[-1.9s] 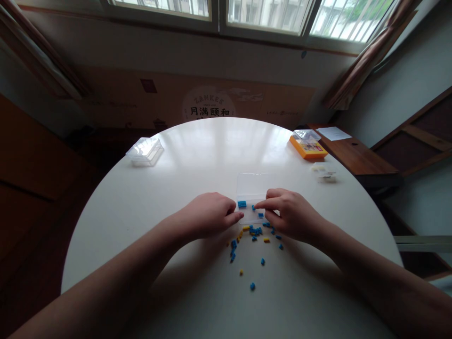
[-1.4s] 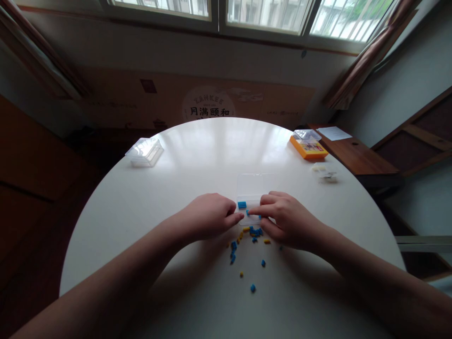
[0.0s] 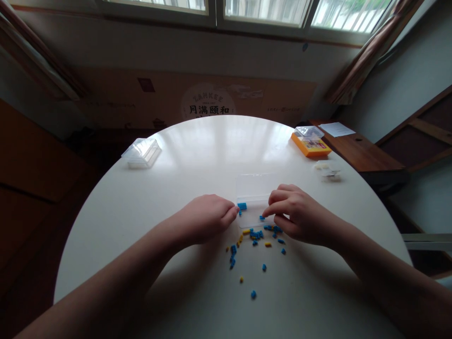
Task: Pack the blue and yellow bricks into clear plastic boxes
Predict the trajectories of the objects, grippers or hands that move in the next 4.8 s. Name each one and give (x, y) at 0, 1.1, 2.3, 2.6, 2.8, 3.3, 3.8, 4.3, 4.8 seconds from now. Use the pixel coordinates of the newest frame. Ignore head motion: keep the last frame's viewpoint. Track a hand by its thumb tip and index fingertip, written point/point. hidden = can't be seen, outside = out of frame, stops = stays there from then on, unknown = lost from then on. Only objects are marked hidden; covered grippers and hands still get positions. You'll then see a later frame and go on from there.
right hand: (273, 216)/(263, 221) (272, 223)/(260, 225) (263, 211)/(260, 213) (262, 207)/(260, 209) (263, 204)/(261, 205) (265, 211)/(259, 211) (263, 211)/(254, 210) (299, 221)/(293, 220) (297, 224)/(292, 226)

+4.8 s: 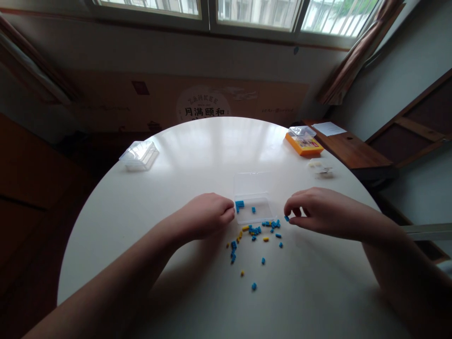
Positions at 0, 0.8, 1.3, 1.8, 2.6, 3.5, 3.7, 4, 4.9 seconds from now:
small blue brick: (254, 210) (254, 210) (246, 211) (244, 211) (243, 211) (240, 210) stops
small blue brick: (287, 218) (260, 209) (249, 211) (247, 208) (245, 212) stops
right hand: (293, 219)/(289, 220) (264, 210)/(261, 211) (253, 211)/(250, 211) (257, 208)/(250, 210) (256, 215)/(249, 217) (255, 212)/(246, 213) (255, 214)/(248, 216) (254, 213)/(246, 216) (258, 211)/(250, 215)

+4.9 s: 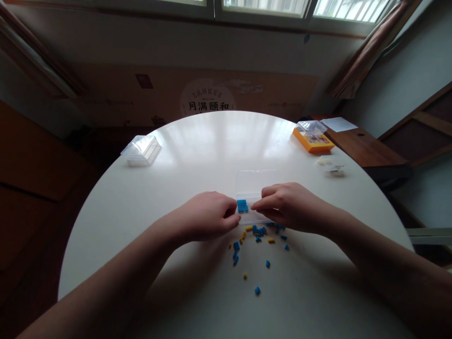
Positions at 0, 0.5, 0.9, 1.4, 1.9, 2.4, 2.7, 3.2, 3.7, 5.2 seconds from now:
small blue brick: (237, 246) (237, 246) (237, 246) (237, 246) (237, 246) (237, 246) (237, 246) (237, 246) (237, 246) (248, 201)
left hand: (241, 218)/(227, 227) (241, 218)/(228, 227) (241, 218)/(228, 227) (241, 218)/(228, 226) (241, 218)/(227, 226) (241, 218)/(227, 225) (241, 218)/(228, 225) (242, 218)/(229, 225) (239, 237)/(224, 234) (250, 206)/(247, 206)
right hand: (263, 211)/(254, 214) (259, 211)/(252, 215) (257, 210)/(251, 214) (258, 210)/(255, 215) (299, 214)/(293, 221) (300, 222)/(286, 225) (297, 219)/(284, 224) (290, 222)/(282, 225) (277, 213)/(272, 215) (266, 205)/(260, 198)

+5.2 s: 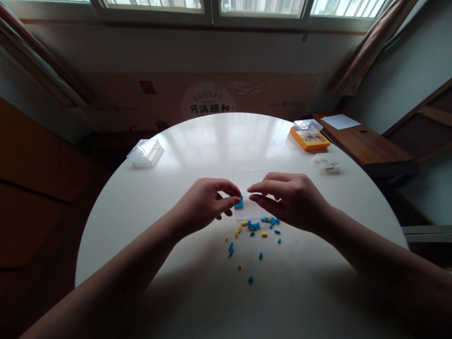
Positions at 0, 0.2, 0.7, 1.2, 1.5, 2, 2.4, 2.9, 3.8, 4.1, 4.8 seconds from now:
left hand: (243, 202)/(241, 202) (247, 203)/(246, 203) (249, 201)/(248, 200) (238, 202)/(233, 203) (234, 205)/(224, 214) (230, 208)/(223, 217) (228, 220)/(237, 220) (227, 232)/(238, 228) (227, 232)/(233, 232) stops
right hand: (257, 201)/(252, 195) (254, 202)/(250, 198) (252, 200)/(249, 198) (254, 199)/(252, 201) (254, 203)/(252, 204) (255, 204)/(248, 206) (253, 203)/(245, 204) (256, 208)/(242, 215) (255, 209)/(240, 215) (256, 207)/(244, 212) (254, 204)/(244, 207)

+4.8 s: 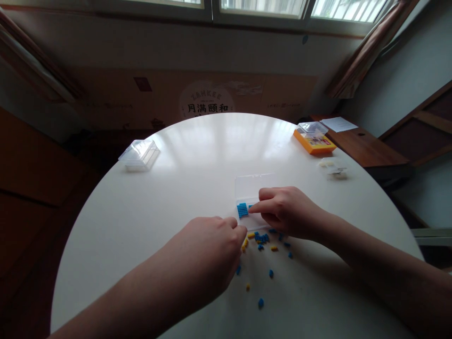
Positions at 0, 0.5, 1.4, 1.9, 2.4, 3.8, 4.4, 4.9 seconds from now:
left hand: (232, 248)/(241, 246) (233, 250)/(241, 247) (231, 248)/(238, 249) (232, 249)/(239, 247) (241, 219)/(227, 230) (224, 195)/(216, 207) (225, 194)/(218, 200) (223, 198)/(214, 208)
right hand: (262, 212)/(251, 216) (264, 215)/(252, 220) (266, 210)/(255, 214) (264, 210)/(252, 211) (265, 208)/(252, 211) (307, 223)/(296, 227) (301, 228)/(289, 231) (297, 227)/(290, 233)

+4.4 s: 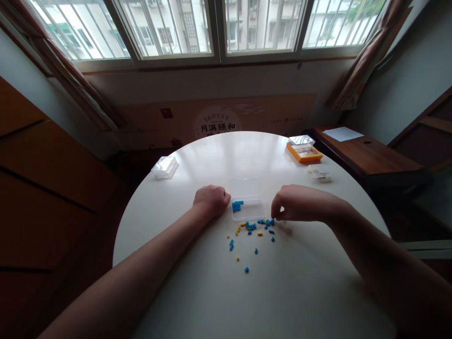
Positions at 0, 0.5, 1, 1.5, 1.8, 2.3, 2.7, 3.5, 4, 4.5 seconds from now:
small blue brick: (273, 221) (269, 221) (250, 212) (243, 212) (242, 211) (241, 208) (240, 207) (240, 206) hidden hidden
left hand: (226, 195)/(221, 200) (224, 197)/(218, 205) (228, 200)/(221, 210) (232, 206)/(224, 215) (234, 207)/(223, 215) (234, 207)/(223, 216) (234, 208)/(222, 216) (234, 208)/(222, 216) (232, 202)/(223, 214) (227, 215)/(217, 219)
right hand: (281, 219)/(273, 222) (280, 219)/(275, 224) (257, 212)/(254, 215) (248, 211)/(246, 213) (246, 210)/(246, 213) (244, 210)/(245, 213) (243, 210)/(243, 213) (244, 208)/(244, 211) (273, 205)/(272, 208) (287, 220)/(283, 227)

